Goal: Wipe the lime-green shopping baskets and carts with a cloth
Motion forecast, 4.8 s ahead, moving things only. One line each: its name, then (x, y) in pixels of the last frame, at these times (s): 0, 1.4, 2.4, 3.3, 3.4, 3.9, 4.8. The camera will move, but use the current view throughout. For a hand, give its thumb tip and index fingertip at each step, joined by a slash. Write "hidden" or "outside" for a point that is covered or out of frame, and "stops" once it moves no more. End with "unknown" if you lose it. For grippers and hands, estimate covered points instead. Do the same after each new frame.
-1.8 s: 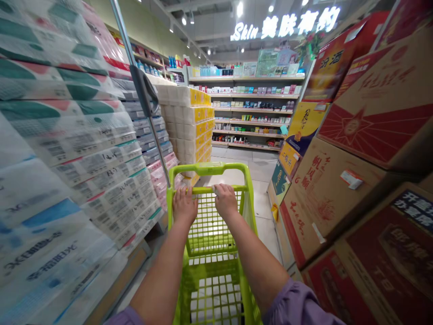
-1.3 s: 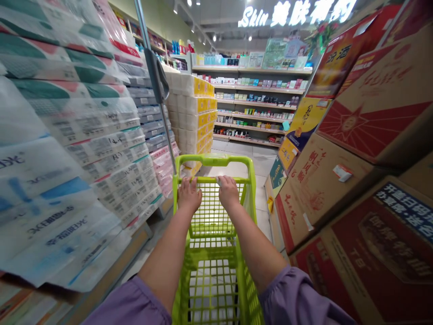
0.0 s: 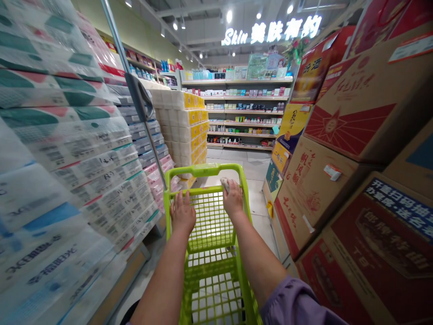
small off-white cloth: (225, 185) (198, 187) (180, 186) (180, 186) (181, 186) (186, 184) (200, 187)
left hand: (191, 207)/(187, 192) (202, 205)/(205, 191) (195, 203)/(192, 190) (194, 204)/(188, 190) (197, 204)/(191, 190) (197, 205)/(194, 191) (198, 205)/(195, 188)
right hand: (225, 189)/(226, 181) (209, 207)/(203, 185) (217, 200)/(215, 187) (217, 200)/(215, 188) (217, 200)/(215, 188) (217, 200)/(215, 187) (205, 204)/(199, 188)

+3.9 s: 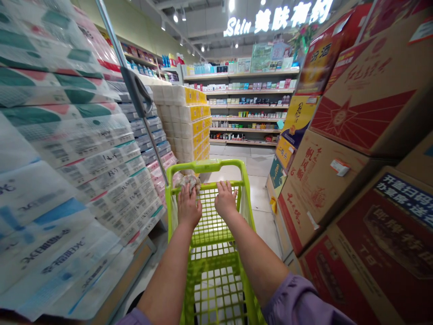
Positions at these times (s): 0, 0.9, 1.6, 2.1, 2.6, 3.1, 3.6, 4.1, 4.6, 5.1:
small off-white cloth: (187, 181) (201, 183) (211, 185) (226, 181) (221, 181) (217, 185) (218, 185) (202, 184) (197, 185) (185, 184)
left hand: (198, 201)/(195, 187) (199, 201)/(196, 184) (196, 203)/(194, 188) (197, 203)/(195, 188) (197, 203)/(195, 188) (197, 203)/(195, 188) (198, 203)/(196, 188) (209, 204)/(210, 187) (203, 198)/(201, 186) (200, 198)/(193, 186)
right hand: (219, 196)/(216, 183) (207, 200)/(201, 185) (216, 195)/(211, 182) (227, 191)/(226, 179) (226, 192)/(223, 180) (223, 193)/(218, 181) (222, 195)/(216, 182) (213, 201)/(207, 179) (220, 196)/(216, 183) (220, 196)/(216, 183)

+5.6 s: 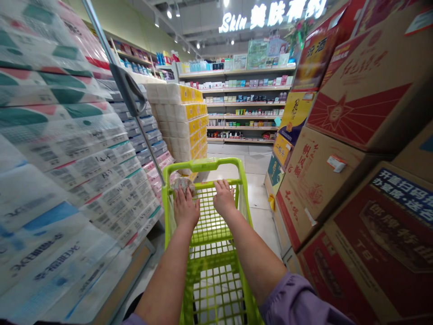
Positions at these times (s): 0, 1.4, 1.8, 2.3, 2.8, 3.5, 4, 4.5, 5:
lime-green shopping cart: (210, 244) (211, 243) (210, 244) (212, 244) (206, 254) (196, 237) (198, 224) (203, 225) (204, 231)
small off-white cloth: (183, 186) (198, 184) (207, 186) (236, 179) (241, 197) (241, 215) (228, 219) (234, 235) (232, 245)
left hand: (198, 200)/(186, 188) (205, 203)/(204, 189) (195, 200)/(198, 190) (195, 200)/(190, 185) (259, 261)/(249, 230) (204, 273)/(219, 246) (193, 245)/(191, 236) (205, 238)/(207, 235) (218, 245)/(217, 248)
right hand: (217, 196)/(213, 182) (212, 198)/(207, 180) (213, 191)/(209, 182) (241, 181)/(232, 177) (244, 198)/(235, 194) (246, 217)/(234, 215) (233, 230)/(223, 223) (243, 255)/(231, 248) (239, 260)/(230, 248)

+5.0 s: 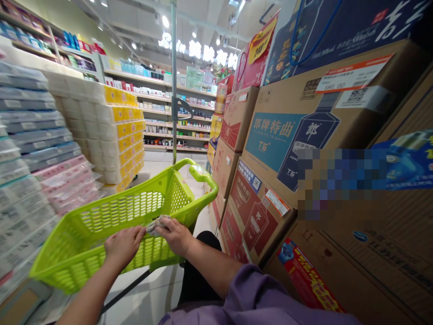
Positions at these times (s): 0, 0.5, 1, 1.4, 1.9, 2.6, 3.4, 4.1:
lime-green shopping cart: (129, 221) (130, 218) (131, 215) (143, 214) (140, 216) (132, 215) (125, 225) (121, 219)
small off-white cloth: (156, 226) (158, 232) (165, 231) (160, 229) (163, 231) (166, 232) (164, 244) (160, 216)
left hand: (143, 230)/(143, 236) (143, 230)/(141, 233) (144, 225)/(143, 231) (144, 227)/(141, 234) (142, 228)/(140, 235) (139, 220)/(139, 228) (157, 214)/(159, 220) (148, 214)/(152, 220)
right hand: (161, 235)/(154, 228) (163, 239)/(160, 237) (166, 235)/(163, 234) (168, 233)/(161, 233) unknown

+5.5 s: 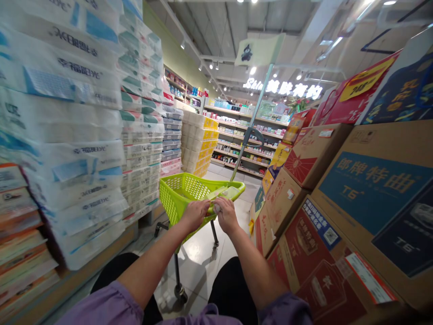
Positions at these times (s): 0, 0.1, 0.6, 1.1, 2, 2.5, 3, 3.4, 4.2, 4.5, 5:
lime-green shopping cart: (196, 196) (196, 195) (192, 206) (175, 203) (184, 210) (187, 207) (194, 210) (197, 206) (197, 210) (194, 207) (191, 209)
small off-white cloth: (215, 207) (214, 207) (214, 206) (201, 209) (174, 215) (178, 200) (164, 197) (196, 196) (197, 197) (197, 198) (209, 207)
left hand: (208, 204)/(211, 206) (208, 202)/(208, 210) (182, 208)/(178, 222) (211, 212)/(212, 197) (166, 209)/(167, 206) (199, 218)/(200, 207) (177, 206)/(180, 196) (211, 212)/(214, 203) (181, 203)/(182, 202) (210, 212)/(212, 204) (209, 195)/(209, 182)
right hand: (220, 211)/(212, 203) (219, 211)/(211, 204) (218, 210)/(210, 202) (195, 216)/(192, 201) (209, 220)/(203, 207) (206, 220)/(206, 209) (215, 221)/(214, 208) (217, 217)/(216, 207) (214, 224)/(213, 206) (213, 219)/(211, 208) (207, 215)/(207, 199)

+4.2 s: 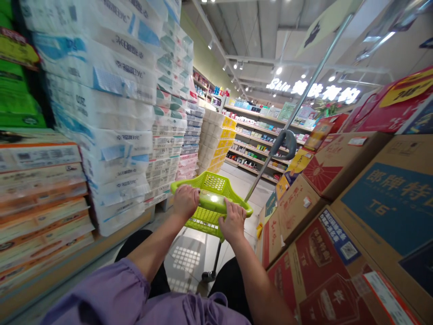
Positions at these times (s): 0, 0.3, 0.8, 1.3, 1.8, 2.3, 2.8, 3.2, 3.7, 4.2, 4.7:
small off-white cloth: (212, 189) (212, 189) (222, 199) (231, 209) (228, 210) (244, 214) (236, 207) (234, 207) (229, 207) (219, 203) (209, 200)
left hand: (197, 191)/(198, 192) (222, 204)/(225, 197) (224, 188)/(224, 176) (217, 188)/(210, 195) (215, 189)/(207, 194) (215, 190)/(206, 194) (212, 189)/(206, 195) (215, 191)/(210, 196) (214, 189)/(210, 196) (217, 194)/(217, 187) (205, 192)/(210, 183)
right hand: (224, 216)/(225, 200) (224, 212)/(223, 201) (219, 206)/(221, 192) (234, 212)/(231, 202) (232, 214)/(226, 204) (245, 208)/(240, 205) (243, 210)/(235, 206) (218, 209)/(220, 192) (234, 207)/(233, 204) (214, 201)/(215, 187) (230, 201)/(229, 210)

